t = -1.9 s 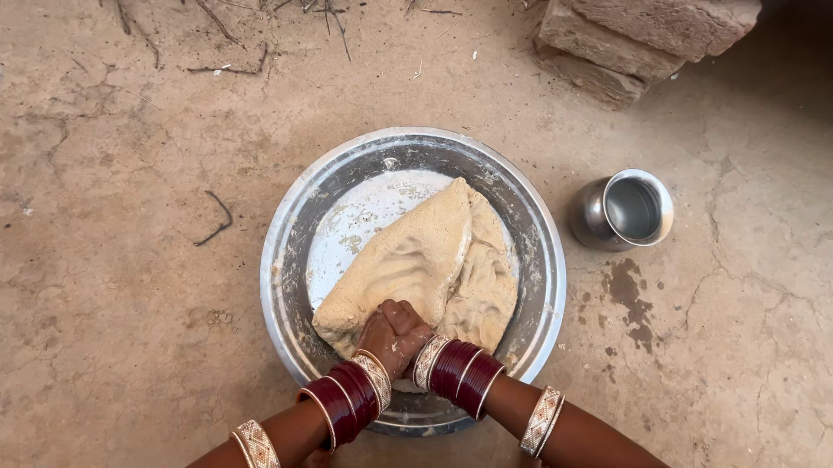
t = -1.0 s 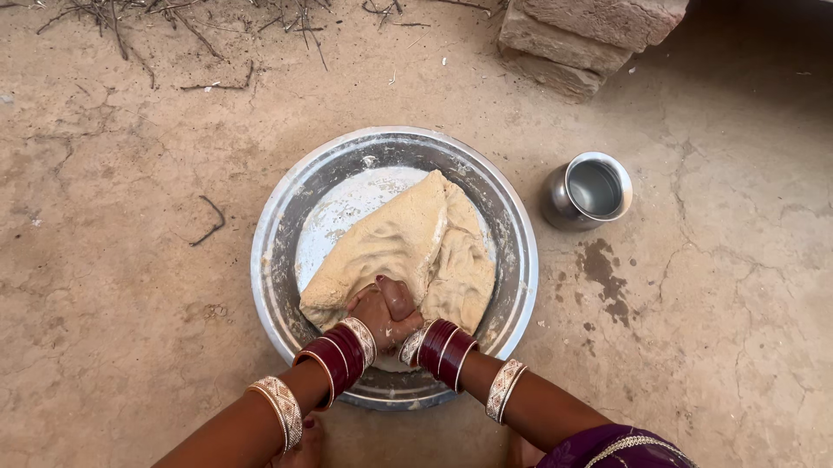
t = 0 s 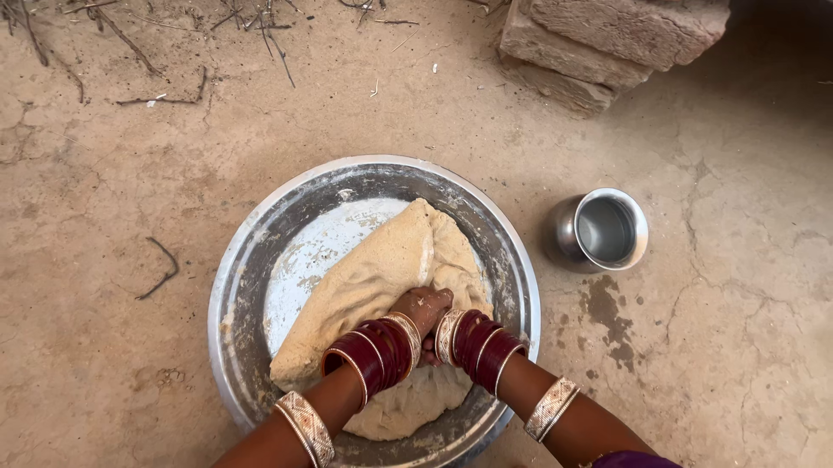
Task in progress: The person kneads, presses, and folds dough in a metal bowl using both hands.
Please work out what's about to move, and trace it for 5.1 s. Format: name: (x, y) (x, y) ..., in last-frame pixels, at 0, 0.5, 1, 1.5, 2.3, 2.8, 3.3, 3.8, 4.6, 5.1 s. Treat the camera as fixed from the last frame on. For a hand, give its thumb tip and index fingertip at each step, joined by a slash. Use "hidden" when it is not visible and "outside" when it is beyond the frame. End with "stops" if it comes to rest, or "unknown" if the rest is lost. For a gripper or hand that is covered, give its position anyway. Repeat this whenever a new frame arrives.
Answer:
large lump of beige dough: (391, 319) (404, 293) (393, 307) (404, 292) (412, 319) (406, 276) (415, 282) (415, 288) (398, 284) (395, 292)
left hand: (450, 294)/(451, 317) (456, 371)/(435, 365) (439, 361)/(423, 358) (428, 342)/(412, 334) (416, 348)/(406, 351) (417, 293)/(413, 298) (371, 351)/(359, 360) (365, 329)/(353, 339) (395, 367)/(387, 358) (386, 286)/(384, 307)
right hand: (437, 315)/(432, 329) (393, 335)/(397, 353) (408, 373)/(410, 389) (439, 343)/(441, 341) (403, 395)/(404, 396) (413, 326)/(412, 325) (364, 364)/(370, 385) (365, 340)/(366, 358) (362, 353)/(366, 370) (364, 321)/(373, 347)

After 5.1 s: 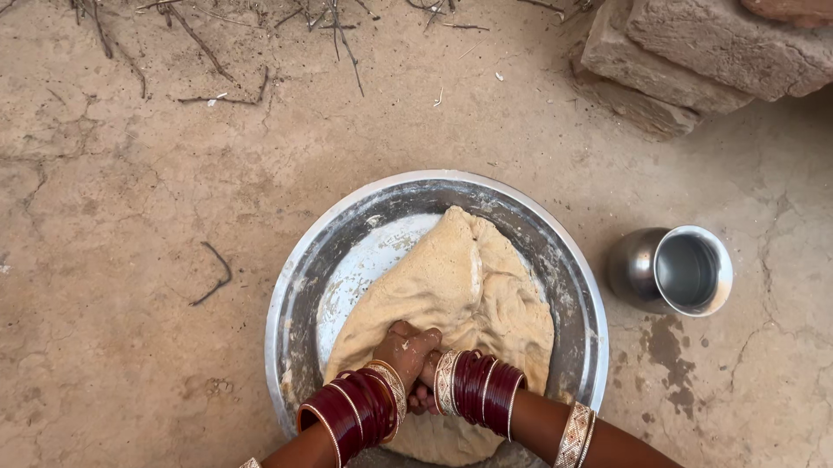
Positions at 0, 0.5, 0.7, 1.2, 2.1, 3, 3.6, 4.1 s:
large lump of beige dough: (445, 331) (448, 309) (446, 311) (443, 336) (437, 321) (441, 334) (444, 309) (447, 316)
left hand: (439, 328)/(435, 350) (444, 351)/(433, 365) (461, 383)/(447, 371) (488, 323)/(471, 336) (461, 310)/(451, 294) (467, 299)/(458, 315) (469, 368)/(455, 370) (461, 364)/(449, 376)
right hand: (408, 357)/(417, 386) (394, 341)/(385, 342) (412, 348)/(417, 327) (442, 313)/(433, 344) (418, 290)/(414, 307) (435, 316)/(436, 346) (426, 334)/(419, 354) (417, 383)/(422, 405)

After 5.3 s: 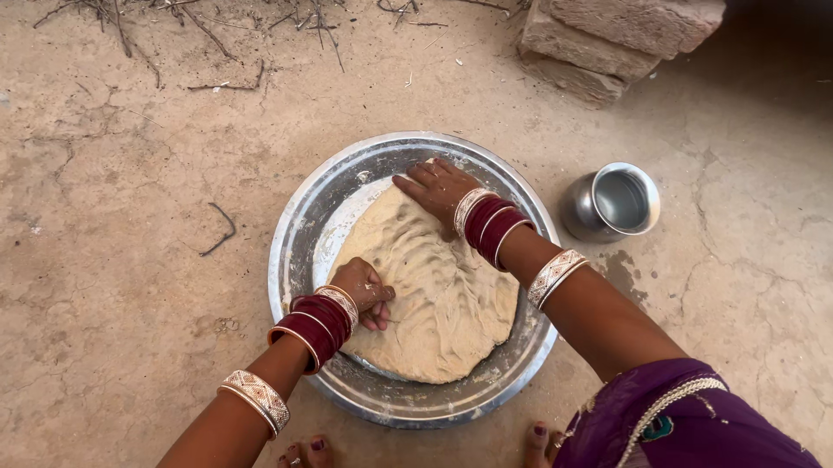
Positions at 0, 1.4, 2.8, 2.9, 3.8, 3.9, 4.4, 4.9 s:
large lump of beige dough: (427, 279) (434, 288) (424, 301) (427, 304) (437, 338) (438, 344) (437, 347) (445, 315)
left hand: (394, 290)/(380, 304) (392, 278)/(385, 276) (411, 234)/(413, 219) (408, 231)/(409, 215) (426, 399)/(439, 325) (422, 398)/(445, 293) (409, 345)/(447, 295) (439, 280)/(425, 247)
right hand: (449, 240)/(391, 177) (427, 359)/(422, 289) (436, 267)/(443, 221) (431, 254)/(442, 219) (493, 380)/(489, 330) (501, 390)/(491, 312) (487, 390)/(470, 308) (473, 281)/(477, 250)

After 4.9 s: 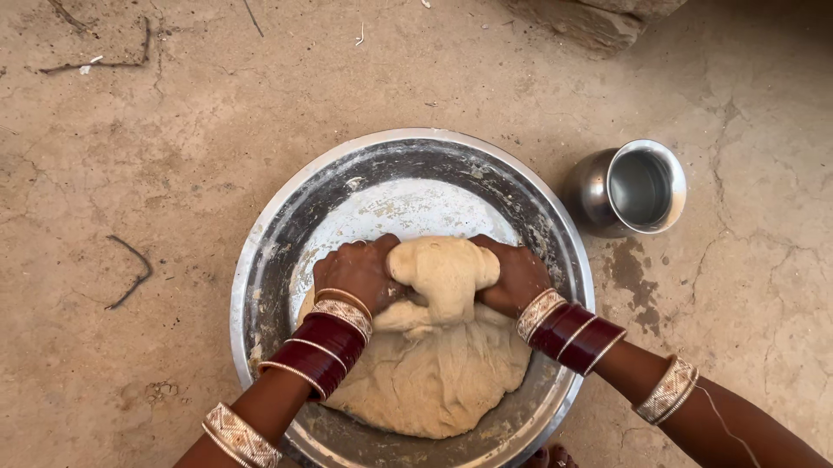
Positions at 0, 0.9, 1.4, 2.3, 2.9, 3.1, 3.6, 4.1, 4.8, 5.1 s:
large lump of beige dough: (429, 328) (448, 358) (437, 362) (444, 298) (479, 380) (488, 405) (489, 454) outside (462, 187) (462, 194)
left hand: (420, 290)/(400, 250) (439, 415)/(424, 296) (417, 414)/(428, 309) (437, 280)/(408, 239) (456, 419)/(462, 341) (470, 446)/(473, 358) outside/(469, 399) outside/(476, 432) (422, 203)/(442, 144) (421, 212)/(446, 170)
right hand: (458, 285)/(461, 246) (495, 398)/(466, 300) (491, 404)/(454, 317) (482, 256)/(461, 239) (518, 398)/(508, 342) (532, 415)/(521, 365) (554, 445)/(535, 391) outside/(562, 407) (494, 224)/(478, 154) (498, 221)/(481, 173)

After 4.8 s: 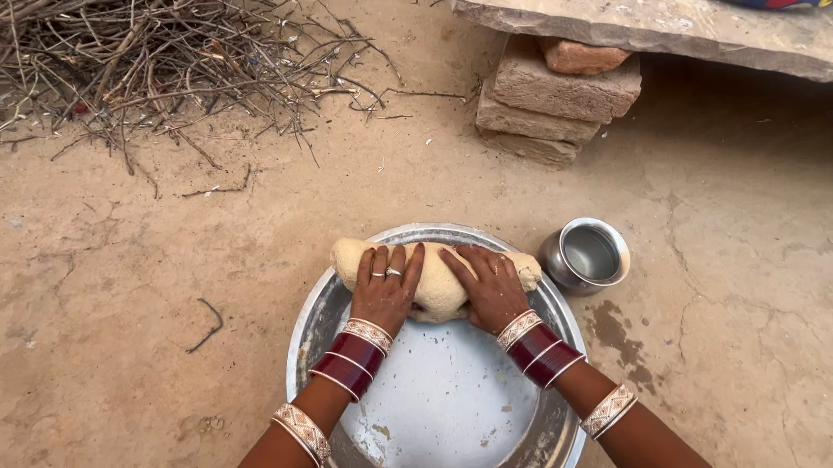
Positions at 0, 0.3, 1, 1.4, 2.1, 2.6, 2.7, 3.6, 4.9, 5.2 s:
large lump of beige dough: (436, 276) (437, 281) (438, 299) (440, 288) (433, 290) (436, 303) (437, 314) (416, 378) (433, 453) outside
left hand: (409, 290)/(417, 246) (408, 296)/(419, 262) (439, 328)/(418, 276) (457, 313)/(419, 248) (452, 288)/(410, 252) (418, 357)/(408, 287) (415, 344)/(414, 289) (398, 411)/(409, 338) (411, 466)/(410, 404) outside/(430, 450)
right hand: (468, 305)/(443, 251) (472, 303)/(447, 264) (471, 310)/(453, 286) (446, 274)/(451, 250) (440, 251)/(455, 259) (460, 329)/(460, 258) (471, 350)/(476, 285) (425, 435)/(423, 343) (453, 449)/(436, 409) outside/(446, 444)

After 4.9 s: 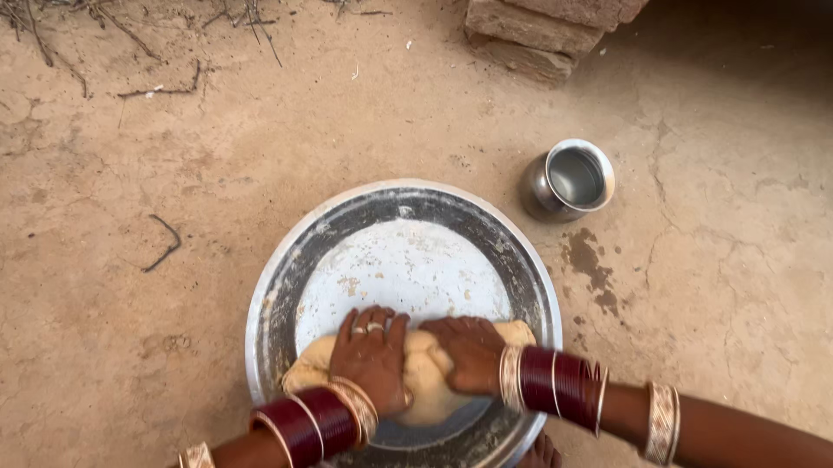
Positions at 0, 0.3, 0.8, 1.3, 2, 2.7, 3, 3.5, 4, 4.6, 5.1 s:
large lump of beige dough: (416, 364) (411, 384) (421, 365) (477, 353) (582, 391) (574, 386) (558, 388) (564, 355) (583, 371) (571, 360) (605, 366)
wide shallow metal bowl: (404, 335) (404, 335) (404, 335) (469, 331) (582, 369) (583, 361) (574, 353) stops
left hand: (394, 374)/(395, 319) (415, 385)/(413, 361) (416, 382)/(424, 318) (474, 358)/(488, 309) (586, 398)/(602, 348) (569, 385)/(612, 345) (564, 377)/(587, 342) (572, 358)/(595, 319) (484, 355)/(560, 302) (494, 313)/(542, 271) (557, 395)/(608, 368)
right hand: (436, 360)/(421, 324) (429, 402)/(428, 356) (451, 375)/(439, 320) (508, 365)/(508, 316) (611, 396)/(613, 349) (604, 403)/(619, 354) (592, 392)/(598, 353) (597, 358)/(611, 318) outside (622, 438)/(665, 376) (620, 416)/(616, 387)

